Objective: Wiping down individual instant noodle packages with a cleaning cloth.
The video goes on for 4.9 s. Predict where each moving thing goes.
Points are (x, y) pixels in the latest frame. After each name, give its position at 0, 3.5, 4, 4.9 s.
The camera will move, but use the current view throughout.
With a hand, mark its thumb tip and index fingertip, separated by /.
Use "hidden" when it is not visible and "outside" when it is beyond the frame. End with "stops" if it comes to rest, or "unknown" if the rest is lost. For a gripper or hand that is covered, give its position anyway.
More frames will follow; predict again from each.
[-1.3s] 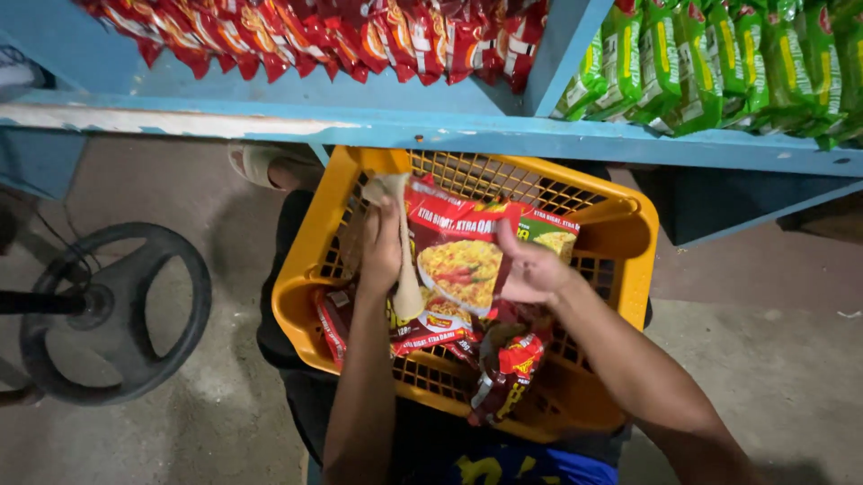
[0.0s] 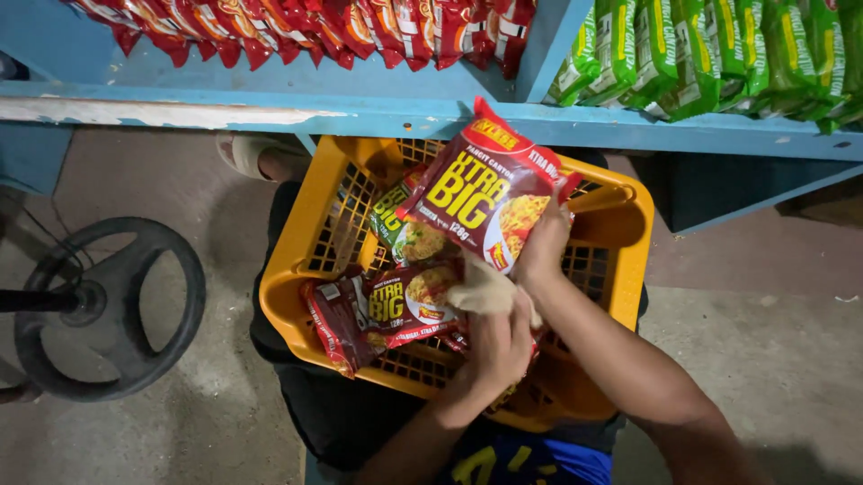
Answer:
beige cleaning cloth with yellow trim: (485, 292) (385, 285) (385, 285) (407, 277)
red Xtra Big noodle pack: (488, 189) outside hidden hidden
right hand: (554, 186)/(528, 194) outside (400, 201)/(406, 199) (454, 269)/(464, 261)

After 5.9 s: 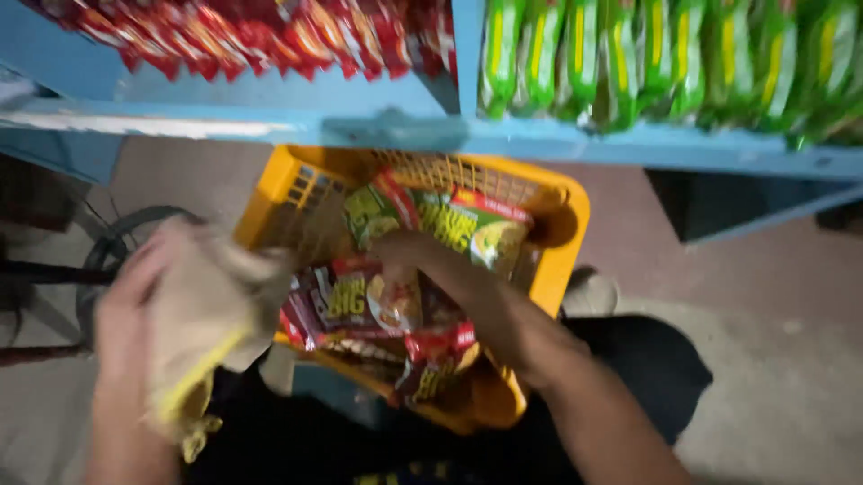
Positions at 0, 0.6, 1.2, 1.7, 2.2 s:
beige cleaning cloth with yellow trim: (209, 317) (335, 254) (318, 215) (313, 187) (369, 183)
red Xtra Big noodle pack: (367, 296) (389, 300) (428, 218) (391, 162) (386, 146)
left hand: (186, 240)/(229, 245) (315, 244)/(301, 211) (286, 188)/(268, 176) (258, 173)/(253, 142) (376, 185)/(345, 77)
right hand: (393, 297)/(401, 273) (404, 285)/(374, 254) (446, 182)/(433, 179) (425, 158)/(395, 156) (416, 162)/(391, 165)

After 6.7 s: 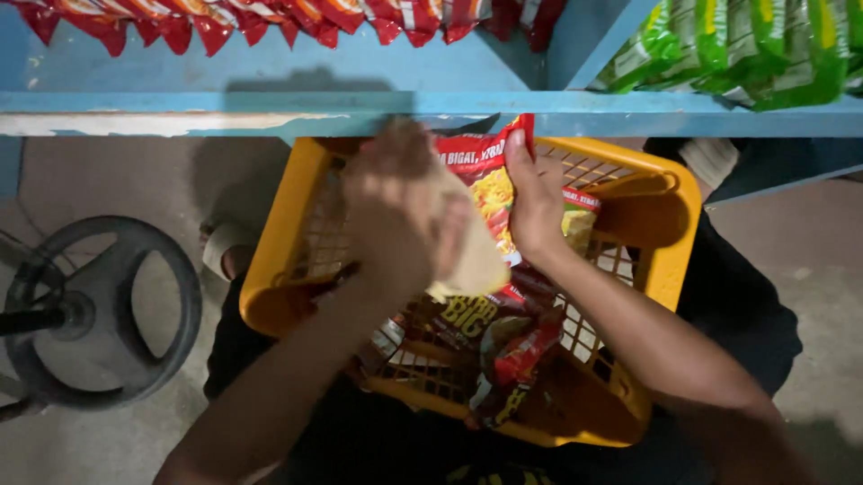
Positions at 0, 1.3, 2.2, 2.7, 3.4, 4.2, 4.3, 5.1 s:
beige cleaning cloth with yellow trim: (456, 229) (458, 192) (428, 145) (411, 186) (436, 198) (408, 192) (398, 187) (391, 183)
red Xtra Big noodle pack: (479, 189) (427, 178) (497, 199) (436, 186) (499, 141) (480, 195) (479, 197) (473, 185)
left hand: (456, 190)/(427, 128) (539, 273)/(518, 195) (449, 183)/(432, 164) (423, 193)/(385, 123) (516, 246)/(451, 170) (358, 158)/(377, 130) (346, 155)/(377, 137) (368, 159)/(360, 135)
right hand: (521, 141)/(499, 180) (503, 194)/(496, 176) (546, 140)/(512, 158) (500, 190)/(452, 184) (536, 144)/(570, 102) (542, 141)/(516, 171) (544, 139)/(518, 172) (553, 125)/(530, 144)

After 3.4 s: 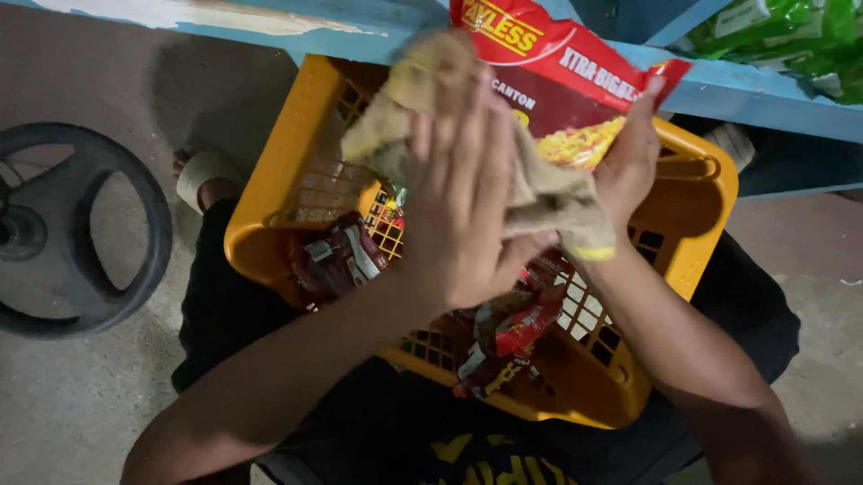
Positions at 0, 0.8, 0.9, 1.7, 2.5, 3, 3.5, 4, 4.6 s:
beige cleaning cloth with yellow trim: (479, 155) (459, 141) (447, 133) (426, 130) (427, 241) (309, 124) (513, 145) (434, 124) (371, 84)
red Xtra Big noodle pack: (553, 101) (526, 159) (524, 161) (514, 148) (514, 135) (508, 112) (527, 86) (504, 170) (493, 155)
left hand: (558, 222)/(503, 124) (409, 89)/(433, 58) (396, 83)/(430, 68) (405, 97)/(402, 66) (422, 129)/(446, 121) (284, 195)/(327, 142) (523, 162)/(470, 56) (422, 77)/(415, 20) (201, 18)/outside
right hand: (595, 111)/(647, 66) (614, 106)/(571, 137) (617, 104)/(572, 139) (624, 90)/(585, 110) (621, 87)/(597, 65) (627, 80)/(573, 57) (565, 151)/(531, 123) (580, 109)/(508, 116) (553, 110)/(551, 137)

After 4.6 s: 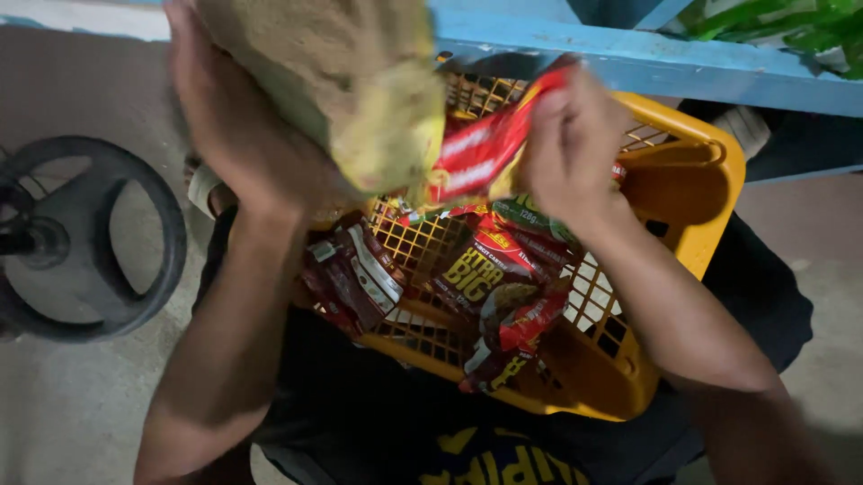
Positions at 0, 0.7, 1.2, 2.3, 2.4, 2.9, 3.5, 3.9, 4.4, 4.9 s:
beige cleaning cloth with yellow trim: (353, 84) (366, 74) (513, 177) (473, 167) (458, 172) (420, 138) (446, 150) (424, 130) (433, 142) (350, 109)
red Xtra Big noodle pack: (485, 148) (518, 117) hidden (526, 120) (506, 132) (511, 151) (537, 130) (522, 156) (515, 108) (412, 86)
left hand: (180, 28)/outside (341, 75)/outside (496, 144)/(425, 65) (505, 188)/(504, 96) (518, 221)/(500, 102) (422, 101)/(424, 93) (523, 184)/(501, 113) (403, 88)/(430, 70) (514, 151)/(478, 105) (284, 37)/outside
right hand: (545, 100)/(544, 127) (670, 74)/(619, 81) (549, 112)/(518, 122) (535, 122)/(524, 149) (509, 155)/(503, 167) (598, 122)/(603, 143) (546, 134)/(538, 159) (612, 101)/(608, 133) (526, 126)/(522, 148) (515, 87)/(523, 69)

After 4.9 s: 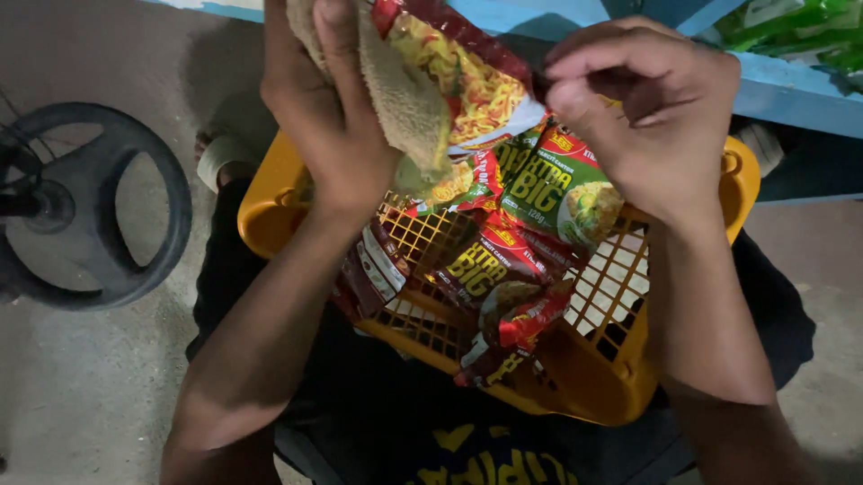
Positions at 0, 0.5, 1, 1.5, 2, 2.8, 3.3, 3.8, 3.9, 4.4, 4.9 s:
beige cleaning cloth with yellow trim: (391, 94) (414, 97) (450, 140) (460, 119) (551, 160) (463, 93) (461, 114) (521, 134) (512, 136) (436, 53) (415, 49)
red Xtra Big noodle pack: (452, 78) (473, 81) (512, 128) (522, 155) (529, 143) (539, 125) (536, 129) (540, 186) (535, 184) (509, 84) (482, 133)
left hand: (337, 16)/outside (368, 30)/(381, 20) (453, 164)/(482, 88) (448, 58)/(437, 41) (577, 186)/(513, 79) (439, 106)/(448, 67) (432, 112)/(447, 88) (506, 145)/(505, 86) (498, 130)/(507, 91) (415, 95)/(430, 39) (417, 22)/(417, 19)
right hand: (550, 89)/(561, 71) (563, 78)/(578, 69) (539, 117)/(550, 111) (573, 111)/(587, 108) (512, 158)/(533, 153) (591, 87)/(607, 87) (616, 62)/(626, 64) (543, 105)/(550, 104) (551, 94)/(559, 94) (529, 144)/outside (533, 114)/(492, 120)

